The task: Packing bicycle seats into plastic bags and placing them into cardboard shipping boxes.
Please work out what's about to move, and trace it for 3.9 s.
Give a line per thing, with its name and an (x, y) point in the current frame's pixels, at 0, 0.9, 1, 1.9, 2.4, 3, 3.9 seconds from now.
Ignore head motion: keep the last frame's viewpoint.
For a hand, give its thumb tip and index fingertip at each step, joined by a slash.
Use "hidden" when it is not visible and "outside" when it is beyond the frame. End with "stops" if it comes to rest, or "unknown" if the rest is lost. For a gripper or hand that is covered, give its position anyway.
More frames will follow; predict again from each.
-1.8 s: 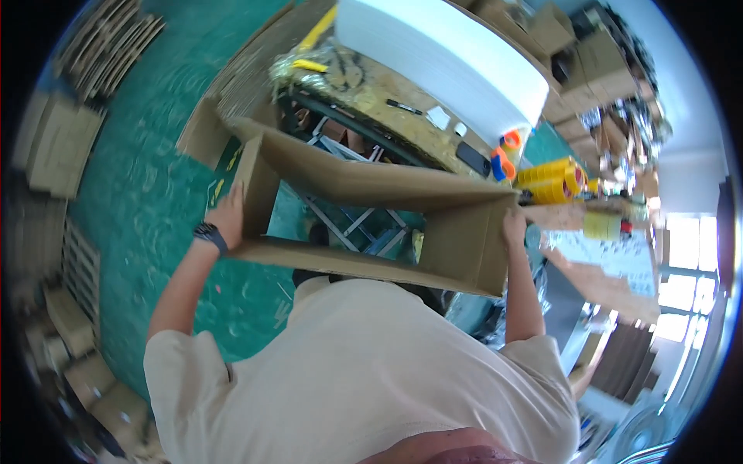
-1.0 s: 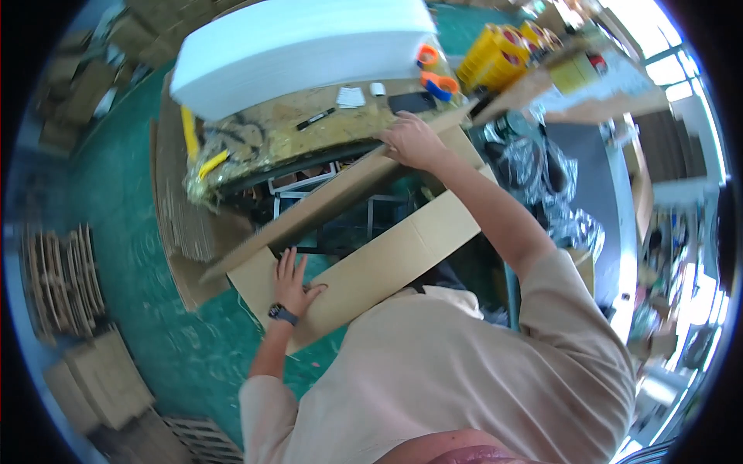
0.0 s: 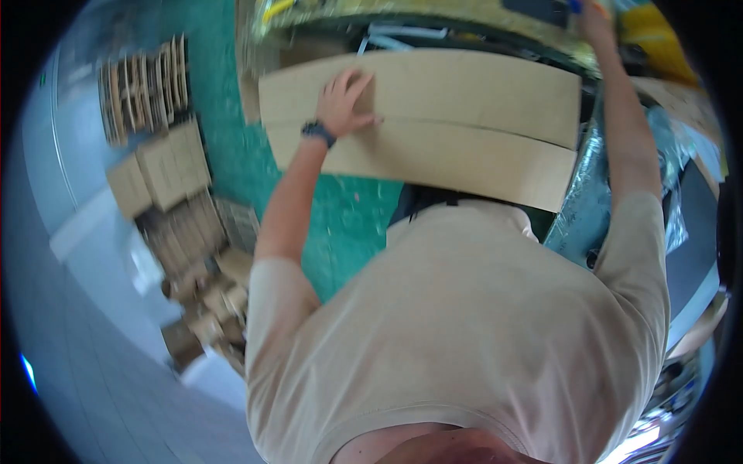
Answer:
long cardboard shipping box: (420, 125) (435, 127) (438, 119) (452, 110) (441, 102) (441, 102) (453, 112)
blue and orange tape dispenser: (584, 6) (456, 42) (452, 33) (454, 204) (424, 253) (321, 147) (505, 137)
left hand: (390, 111)/(386, 67) (412, 131)/(412, 74) (413, 130)/(413, 72) (414, 124)/(406, 75) (387, 244)/(413, 209) (261, 143)/(263, 132) (301, 105)/(296, 110)
right hand: (602, 18)/(610, 10) (426, 29)/(439, 29) (428, 29)/(433, 24) (449, 211)/(461, 201) (427, 282)/(416, 260) (330, 164)/(310, 151) (504, 161)/(495, 135)

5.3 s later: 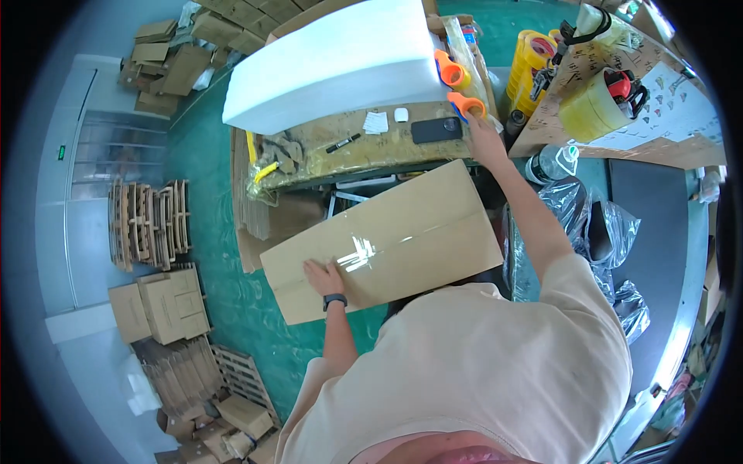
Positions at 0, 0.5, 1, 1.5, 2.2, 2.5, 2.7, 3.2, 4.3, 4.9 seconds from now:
long cardboard shipping box: (383, 244) (366, 237) (326, 192) (409, 184) (385, 190) stops
bagged black bicycle seat: (565, 209) (565, 209) (565, 209) (565, 209) (565, 209) (556, 210) (557, 214) (572, 219) (354, 224) hidden
bagged black bicycle seat: (600, 278) (600, 278) (600, 278) (600, 278) (591, 274) (592, 281) (580, 295) (572, 285) (386, 221) (396, 216)
left hand: (333, 255)/(309, 253) (249, 266)/(256, 272) (207, 315)/(206, 301) (279, 238)/(301, 232) (540, 248)/(562, 217) (527, 215)/(551, 181) (535, 227)/(542, 186) (542, 244)/(539, 247) (362, 228)/(359, 220) (587, 264)/(602, 224)
right hand: (478, 135)/(476, 112) (456, 208)/(482, 212) (549, 301)/(562, 278) (528, 263)/(522, 245) (572, 282)/(592, 304) (587, 302)/(582, 301) (578, 319)/(564, 325) (555, 287)/(556, 296) (389, 216)/(388, 214) (623, 334)/(644, 333)

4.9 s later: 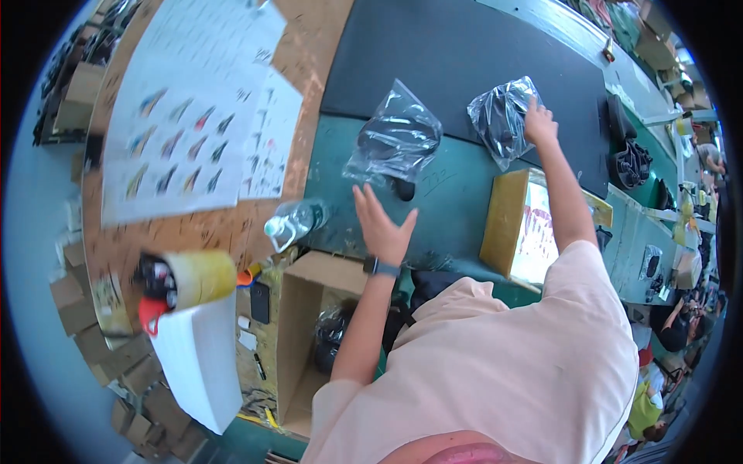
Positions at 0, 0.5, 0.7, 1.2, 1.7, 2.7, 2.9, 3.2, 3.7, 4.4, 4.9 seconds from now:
long cardboard shipping box: (325, 336) (325, 336) (325, 336) (325, 336) (325, 336) (385, 335) (389, 324) (372, 324) (366, 322) (330, 343) (340, 310)
bagged black bicycle seat: (397, 142) (388, 148) (389, 149) (348, 329) (347, 302) (348, 304) (344, 297) (337, 298) (338, 305) stops
bagged black bicycle seat: (506, 118) (497, 120) (485, 108) (480, 217) (330, 343) (350, 281) (350, 281) (350, 281) (361, 263) (349, 298) (349, 298)
left hand: (410, 212)/(364, 187) (407, 179)/(373, 168) (405, 184)/(403, 183) (372, 367)/(344, 337) (371, 299)/(372, 299) (369, 299)/(348, 304) (372, 296)/(348, 300) (368, 302)/(348, 297) (382, 279)/(365, 265) (248, 348)/(243, 346) (188, 356)/(188, 352)
right hand: (526, 129)/(533, 94) (522, 137)/(526, 115) (499, 137)/(508, 120) (459, 204)/(434, 205) (340, 336)/(328, 310) (368, 328)/(358, 312) (376, 355)/(365, 341) (384, 356)/(377, 348) (385, 359)/(379, 351) (370, 357)/(365, 352) (414, 327)/(412, 317)

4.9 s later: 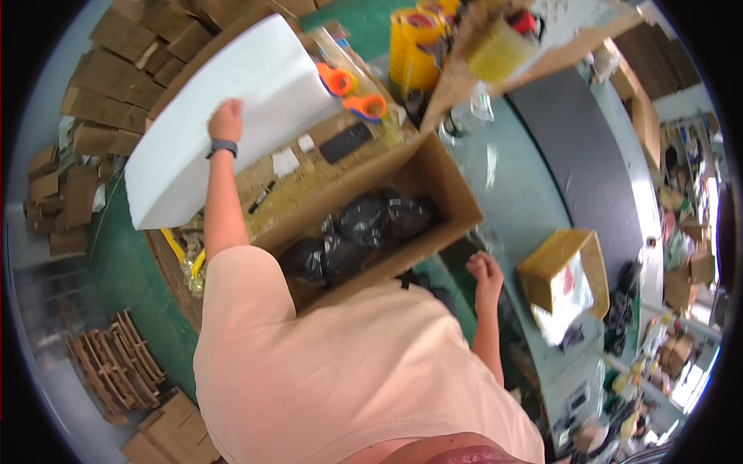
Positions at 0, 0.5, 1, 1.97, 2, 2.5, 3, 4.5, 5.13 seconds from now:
white foam sheet: (221, 122) (343, 221) (470, 301) hidden hidden hidden hidden hidden hidden
cardboard tray of plastic bags: (564, 282) (564, 282) (564, 282) (550, 277) (550, 278) (558, 286) (560, 287) (568, 284) (568, 284)
black bicycle seat: hidden hidden (620, 312) (620, 312) (620, 312) (618, 309) (603, 332) (587, 350) (599, 312)
clear plastic bag: hidden hidden hidden hidden hidden hidden hidden (553, 280) (566, 298)
left hand: (242, 103)/(241, 102) (394, 232)/(390, 231) (543, 295)/(553, 286) (595, 301)/(595, 289) (596, 300)/(594, 290) (596, 299)/(595, 291) (594, 296)/(594, 289) (575, 305)/(570, 305) (589, 304)/(588, 307)
right hand: (480, 262)/(478, 255) (446, 378)/(442, 379) (479, 347)/(479, 345) (559, 375)/(556, 372) (566, 371)/(563, 368) (631, 310)/(624, 309) (607, 349)/(598, 337) (579, 364)/(577, 353) (597, 340)/(591, 331)

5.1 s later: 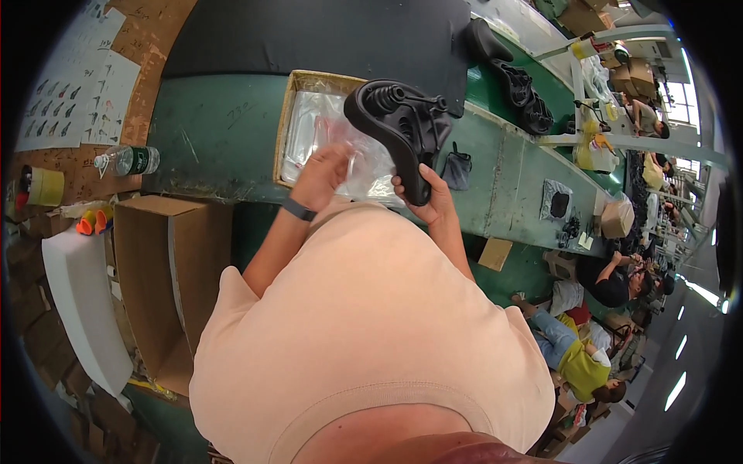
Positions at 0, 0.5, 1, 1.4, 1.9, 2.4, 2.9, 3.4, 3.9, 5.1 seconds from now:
black bicycle seat: (401, 130) (453, 143) (448, 131) (477, 98) (345, 43) (311, 43) stops
black bicycle seat: (517, 85) (517, 85) (517, 85) (517, 85) (517, 87) (479, 105) (437, 188) (443, 188) (461, 186) (436, 142)
clear plastic bag: (346, 157) (361, 153) (458, 116) (470, 104) (341, 42) (310, 42) stops
left hand: (340, 150)/(350, 150) (371, 107)/(376, 113) (508, 188)/(525, 189) (484, 95)/(500, 86) (353, 15)/(351, 11) (412, 148)/(409, 145) (395, 144)/(391, 143) (386, 142)/(384, 140) (367, 133)/(359, 137) (335, 115)/(335, 111)
right hand: (421, 166)/(400, 164) (450, 207)/(459, 169) (444, 180)/(457, 166) (466, 124)/(478, 117) (505, 73)/(518, 71) (510, 92)/(498, 103) (462, 221)/(449, 213) (430, 219)/(458, 223) (464, 236)/(459, 219) (445, 215)/(448, 178)

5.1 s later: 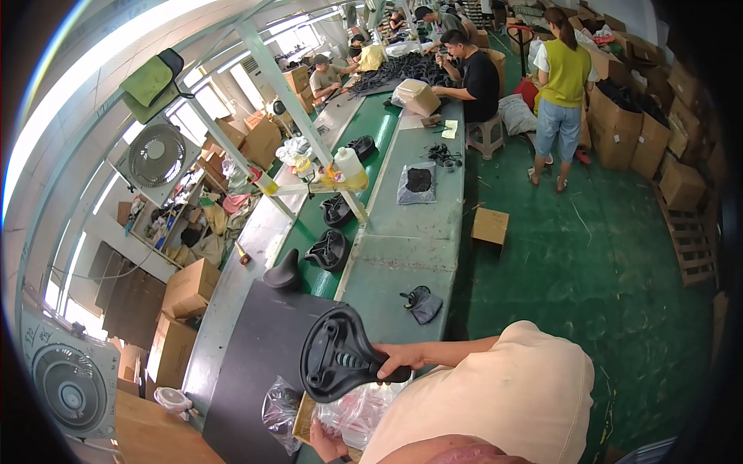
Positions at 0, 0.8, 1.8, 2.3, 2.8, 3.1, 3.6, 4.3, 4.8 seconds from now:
black bicycle seat: (345, 354) (348, 361) (292, 346) (286, 390) stops
black bicycle seat: (327, 249) (327, 249) (327, 249) (324, 268) (378, 311) (387, 317) (421, 325) (379, 343) (359, 342)
clear plastic bag: (354, 415) (342, 358) (285, 348) (284, 394) stops
clear plastic bag: hidden hidden (326, 380) (328, 374) (351, 391) (351, 397) (335, 404) (319, 412) (326, 413)
left hand: (321, 420)/(318, 419) (362, 364)/(335, 357) (257, 367)/(256, 365) (349, 374)/(347, 374) (397, 385)/(369, 382) (371, 401)/(371, 402) (341, 406)/(344, 403) (333, 408)/(333, 405) (328, 393)/(332, 390)
right hand: (379, 372)/(361, 359) (377, 382)/(361, 369) (314, 313)/(307, 309) (305, 264)/(319, 258) (394, 314)/(401, 317) (405, 333)/(411, 305) (439, 326)/(439, 341) (413, 349)/(398, 365) (401, 363)/(384, 354)

